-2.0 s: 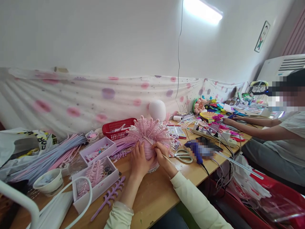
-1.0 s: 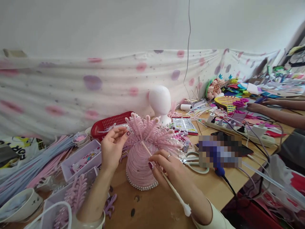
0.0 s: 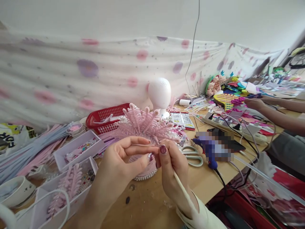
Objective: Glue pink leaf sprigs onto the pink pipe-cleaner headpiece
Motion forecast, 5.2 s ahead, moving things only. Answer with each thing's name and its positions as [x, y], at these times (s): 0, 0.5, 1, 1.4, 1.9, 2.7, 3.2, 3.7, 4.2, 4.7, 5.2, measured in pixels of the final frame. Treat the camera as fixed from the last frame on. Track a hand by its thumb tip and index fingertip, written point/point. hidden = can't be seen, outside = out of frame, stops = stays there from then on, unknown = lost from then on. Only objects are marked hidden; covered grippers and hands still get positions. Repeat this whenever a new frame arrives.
wooden stick with white tip: [180, 184] [175, 187] [216, 214] [203, 211] [201, 211] [166, 154] [162, 155] [162, 151] [160, 152] [155, 155] [156, 151]
left hand: [156, 158]/[148, 144] [144, 168]/[133, 157] [139, 183]/[121, 165] [146, 186]/[128, 175] [133, 186]/[120, 178] [124, 105]/[120, 100] [136, 106]/[138, 105] [138, 107]/[142, 104] [139, 107]/[143, 108] [137, 104]/[142, 101] [114, 99]/[118, 100]
right hand: [162, 147]/[158, 162] [165, 155]/[164, 170] [164, 174]/[165, 174] [157, 176]/[152, 179] [161, 180]/[161, 188] [151, 138]/[153, 152] [153, 140]/[156, 152] [154, 138]/[157, 150] [153, 139]/[155, 149] [150, 141]/[150, 149] [150, 137]/[152, 148]

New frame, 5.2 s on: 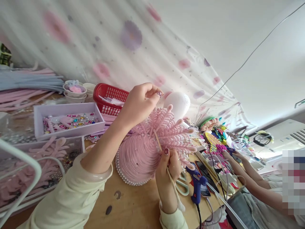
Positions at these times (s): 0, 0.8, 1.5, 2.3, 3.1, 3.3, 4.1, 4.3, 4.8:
wooden stick with white tip: [168, 170] [167, 168] [154, 184] [151, 184] [161, 189] [164, 214] [129, 179] [136, 187] [146, 209]
pink leaf sprig: [43, 158] [43, 158] [43, 158] [43, 158] [43, 158] [43, 158] [43, 158] [68, 140] [122, 149]
pink pipe-cleaner headpiece: [145, 146] [151, 143] [152, 146] [154, 145] [156, 161] [150, 161] [149, 152] [153, 157] [153, 164]
left hand: [160, 93]/[163, 97] [147, 155]/[141, 146] [146, 141]/[151, 133] [145, 146]/[149, 137] [146, 163]/[143, 154] [78, 144]/[77, 149] outside/[14, 140] [60, 143]/[71, 125] [125, 157]/[132, 148]
right hand: [166, 151]/[162, 163] [165, 149]/[161, 160] [150, 170]/[146, 169] [147, 172]/[145, 172] [152, 177]/[154, 177] [158, 196]/[149, 192] [128, 173]/[124, 165] [136, 181]/[130, 175] [144, 200]/[138, 201]

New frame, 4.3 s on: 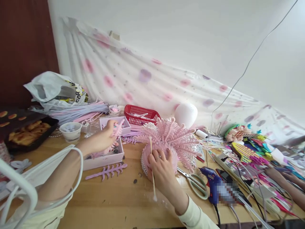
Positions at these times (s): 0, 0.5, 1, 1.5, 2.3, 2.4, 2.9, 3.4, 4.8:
wooden stick with white tip: [152, 169] [160, 183] [168, 192] [167, 192] [167, 190] [167, 190] [194, 169] [187, 137] [183, 136]
pink leaf sprig: [114, 135] [142, 140] [154, 132] [158, 134] [157, 133] [157, 133] [157, 131] [153, 133] [150, 122]
pink pipe-cleaner headpiece: [163, 149] [164, 153] [164, 156] [164, 155] [163, 154] [163, 155] [165, 155] stops
left hand: [114, 132]/[117, 125] [144, 138]/[148, 136] [152, 134]/[154, 130] [153, 132]/[156, 126] [154, 131]/[158, 126] [153, 131]/[158, 126] [155, 133]/[159, 126] [155, 135]/[157, 129] [164, 123]/[165, 125]
right hand: [152, 165]/[148, 159] [158, 178]/[154, 176] [163, 187]/[160, 187] [164, 187]/[159, 186] [163, 185]/[158, 184] [163, 185]/[158, 184] [181, 157]/[182, 158] [175, 131]/[182, 132] [175, 138]/[178, 127]

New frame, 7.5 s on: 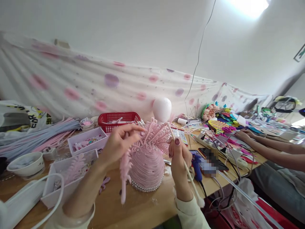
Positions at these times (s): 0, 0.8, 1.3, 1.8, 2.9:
wooden stick with white tip: [185, 164] [171, 191] [170, 194] [166, 192] [168, 191]
pink leaf sprig: [125, 172] outside outside outside outside
left hand: [141, 136]/[144, 134] [157, 183]/[159, 187] [158, 189]/[160, 200] [151, 185]/[151, 201] [122, 164]/[114, 194]
right hand: [178, 140]/[173, 157] [158, 184]/[159, 189] [151, 191]/[156, 191] [145, 189]/[156, 191] [160, 183]/[148, 182]

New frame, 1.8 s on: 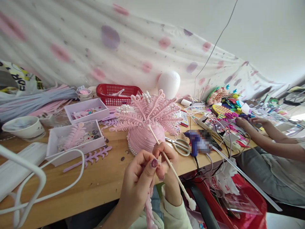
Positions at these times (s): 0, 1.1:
pink leaf sprig: [149, 210] [114, 191]
left hand: [158, 158]/[155, 170] [126, 135]/[118, 162]
right hand: [150, 160]/[158, 162] [166, 156]/[151, 153]

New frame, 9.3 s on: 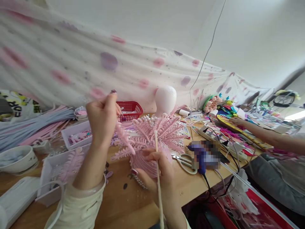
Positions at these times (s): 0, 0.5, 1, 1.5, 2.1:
wooden stick with white tip: [159, 181] [171, 202] [175, 191] [177, 187] [178, 184]
pink leaf sprig: [123, 137] [139, 151] [118, 123] [130, 128] [135, 128]
left hand: [114, 95]/[117, 113] [138, 121]/[137, 132] [132, 132]/[124, 124] [135, 131]/[131, 128] [134, 133]/[130, 130]
right hand: [140, 165]/[148, 164] [151, 171]/[159, 178] [161, 164]/[164, 169] [164, 163]/[165, 162] [164, 163]/[166, 161]

